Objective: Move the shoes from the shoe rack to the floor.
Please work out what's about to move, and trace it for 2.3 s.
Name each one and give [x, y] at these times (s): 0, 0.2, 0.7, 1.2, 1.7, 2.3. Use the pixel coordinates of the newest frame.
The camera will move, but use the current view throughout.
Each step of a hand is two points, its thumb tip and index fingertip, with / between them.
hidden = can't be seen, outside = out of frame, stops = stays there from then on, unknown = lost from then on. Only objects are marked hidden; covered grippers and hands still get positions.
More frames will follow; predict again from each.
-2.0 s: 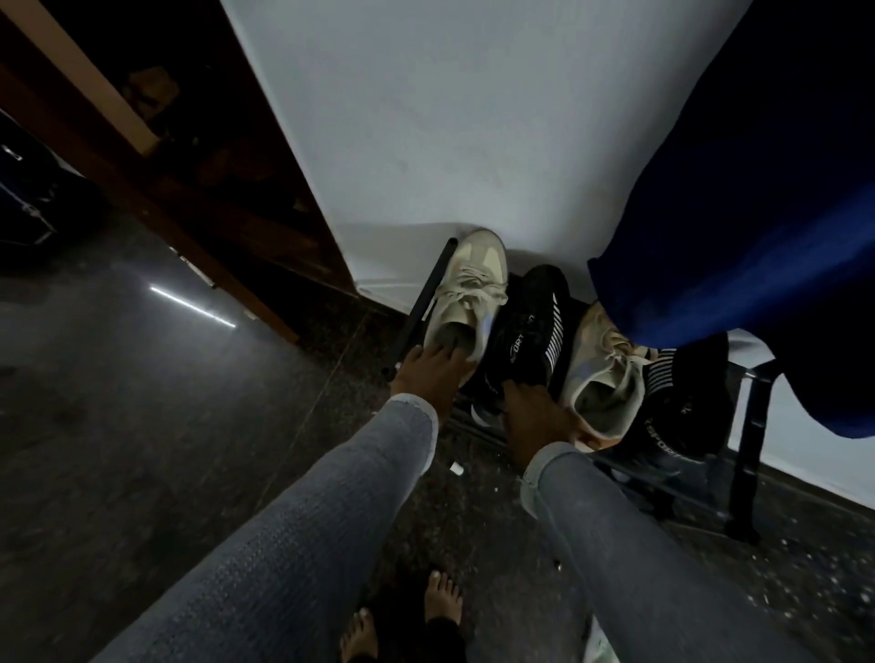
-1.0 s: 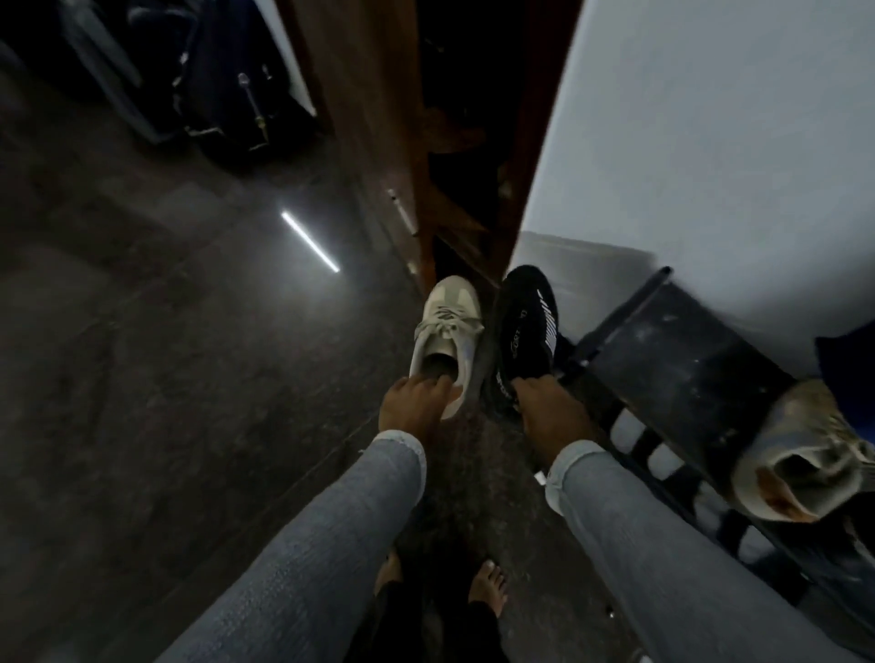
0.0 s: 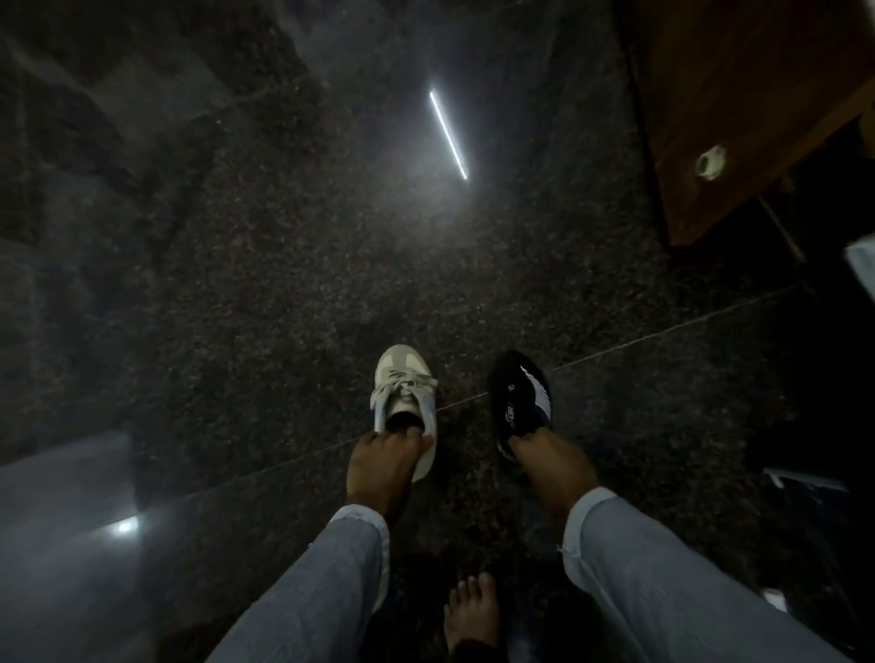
cream lace-up sneaker: [405, 406] [395, 389] [401, 404] stops
black shoe with white stripes: [521, 403] [489, 363] [484, 372] stops
left hand: [412, 446]/[421, 427] [410, 421]/[404, 413] [423, 419]/[423, 382] outside unknown
right hand: [524, 463]/[515, 450] [500, 412]/[491, 401] [504, 419]/[500, 398] outside unknown

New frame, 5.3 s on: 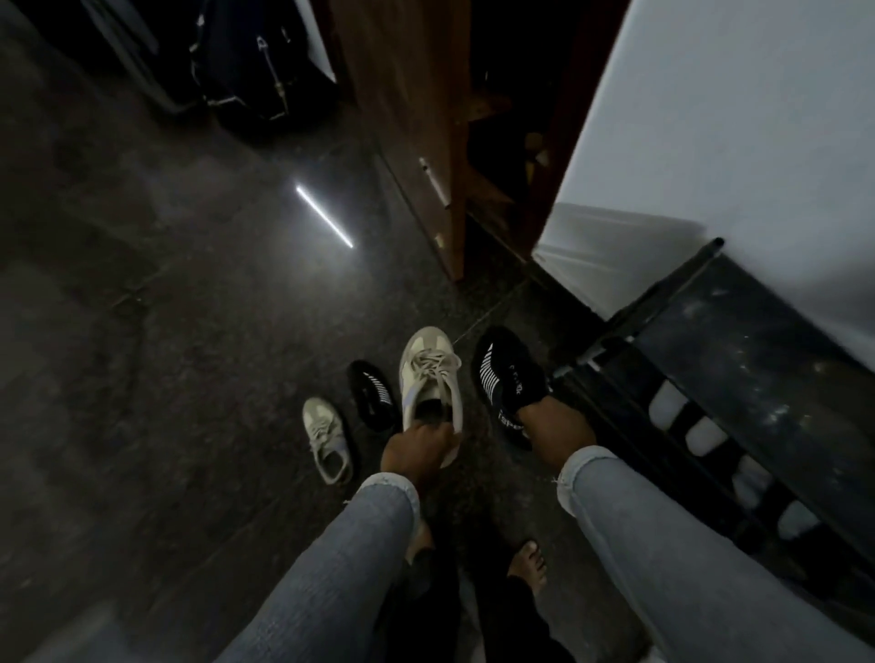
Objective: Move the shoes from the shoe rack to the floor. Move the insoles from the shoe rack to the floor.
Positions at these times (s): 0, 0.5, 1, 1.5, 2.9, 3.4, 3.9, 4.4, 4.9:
cream lace-up sneaker: [429, 390] [412, 418] [419, 366] [417, 370] hidden hidden hidden [414, 369] [414, 369]
black shoe with white stripes: [509, 383] [481, 421] [465, 363] [464, 365] hidden hidden hidden hidden [463, 359]
left hand: [441, 448]/[446, 431] [422, 440]/[425, 425] [426, 387]/[425, 377] [425, 391]/[425, 381] outside outside [727, 511]/[772, 465] [712, 619]/[752, 570] [716, 575]/[730, 537]
right hand: [536, 425]/[530, 423] [490, 435]/[488, 434] [472, 380]/[470, 381] [469, 392]/[468, 390] outside outside [871, 632]/outside outside [764, 619]/[807, 615]

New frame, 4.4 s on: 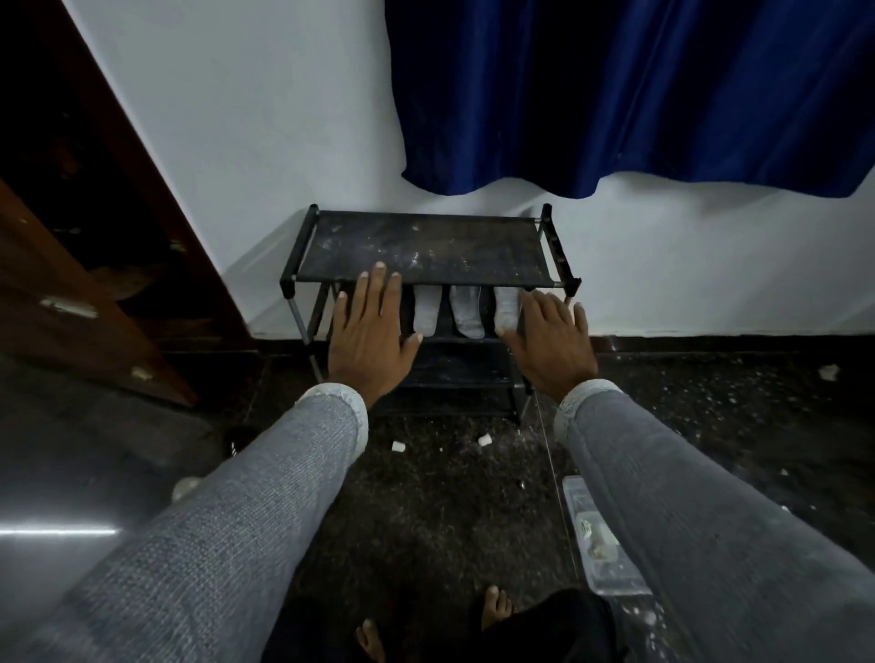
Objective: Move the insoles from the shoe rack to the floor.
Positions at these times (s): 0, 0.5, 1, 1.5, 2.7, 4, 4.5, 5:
grey insole: [466, 310] [466, 310] [466, 310] [467, 305] [454, 433] [457, 492] [456, 490] [458, 498]
grey insole: [506, 309] [506, 309] [506, 309] [501, 304] [496, 428] [488, 487] [490, 483] [469, 456]
left hand: [419, 334]/[392, 275] [457, 353]/[444, 327] [470, 318]/[461, 318] [467, 326]/[451, 313] [451, 472]/[443, 457] [449, 535]/[442, 523] [449, 529]/[442, 526] [417, 423]/[414, 423]
right hand: [502, 325]/[523, 294] [500, 351]/[516, 331] [503, 323]/[511, 316] [497, 325]/[514, 311] [506, 472]/[507, 469] [502, 542]/[502, 538] [505, 534]/[506, 535] [483, 437]/[480, 446]

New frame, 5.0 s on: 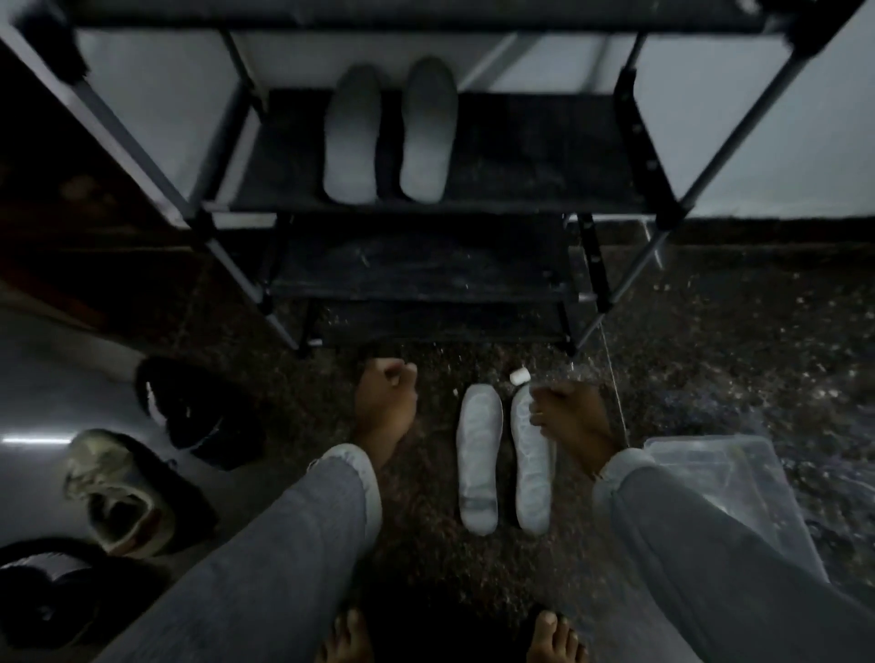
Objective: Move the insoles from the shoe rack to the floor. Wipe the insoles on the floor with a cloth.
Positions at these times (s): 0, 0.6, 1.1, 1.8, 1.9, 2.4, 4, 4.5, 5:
grey insole: [351, 137] [351, 137] [352, 141] [357, 147] [354, 166] [320, 362] hidden hidden [364, 442]
grey insole: [428, 131] [428, 131] [425, 131] [427, 130] [427, 145] [411, 358] [428, 450] [429, 450] [429, 440]
left hand: [414, 366]/[408, 367] [309, 166]/[300, 166] [343, 180]/[309, 165] [325, 186]/[323, 185] [329, 216]/[327, 216] [305, 452]/[307, 449] unknown
right hand: [530, 391]/[526, 408] [444, 155]/[454, 184] [422, 162]/[448, 181] [442, 168]/[446, 188] [441, 190]/[445, 210] [440, 438]/[439, 446] [436, 523]/[438, 507] [442, 520]/[443, 507] [454, 447]/[468, 437]

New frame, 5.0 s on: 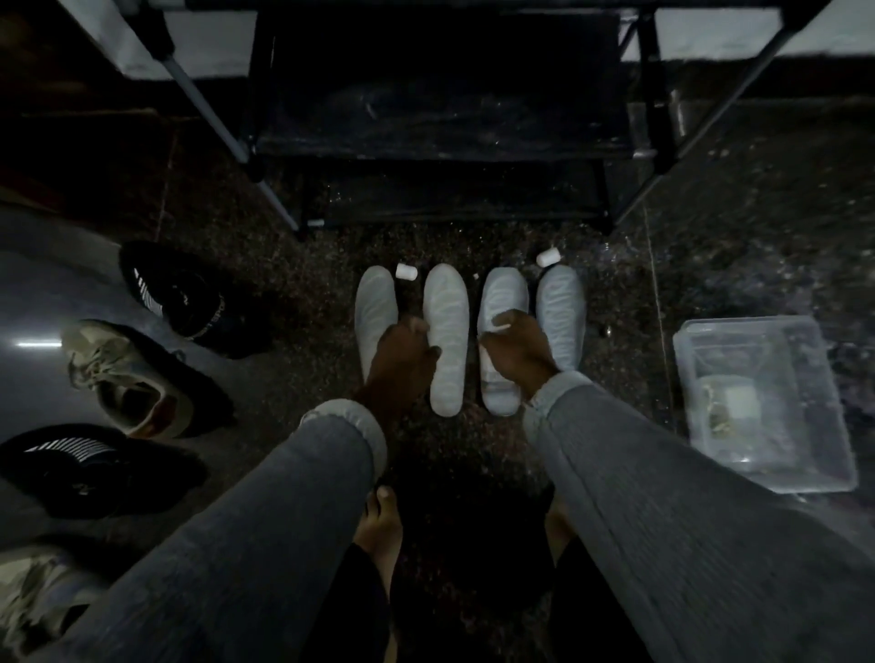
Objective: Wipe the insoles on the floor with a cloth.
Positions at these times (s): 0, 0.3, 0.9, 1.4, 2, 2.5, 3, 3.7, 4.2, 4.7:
grey insole: [562, 320] [562, 320] [562, 320] [562, 320] [562, 320] [562, 320] [562, 320] [562, 320] [602, 337] [633, 317]
small off-white cloth: [714, 407] [714, 407] [714, 407] [714, 407] [710, 404] [714, 389] [651, 353] [585, 367] [583, 373] [597, 328]
left hand: [439, 346]/[425, 334] [551, 302]/[538, 283] [679, 398]/[679, 359] [654, 415]/[658, 375] [631, 413]/[631, 375] [614, 407]/[613, 367] [556, 376]/[544, 342] [548, 366]/[527, 344] [558, 371]/[536, 358] [559, 361]/[553, 350]
right hand: [481, 330]/[495, 320] [569, 296]/[570, 286] [707, 409]/[711, 395] [703, 425]/[711, 399] [702, 413]/[704, 393] [726, 400]/[721, 387] [658, 349]/[666, 347] [591, 365]/[591, 362] [589, 369]/[589, 372] [598, 330]/[607, 325]

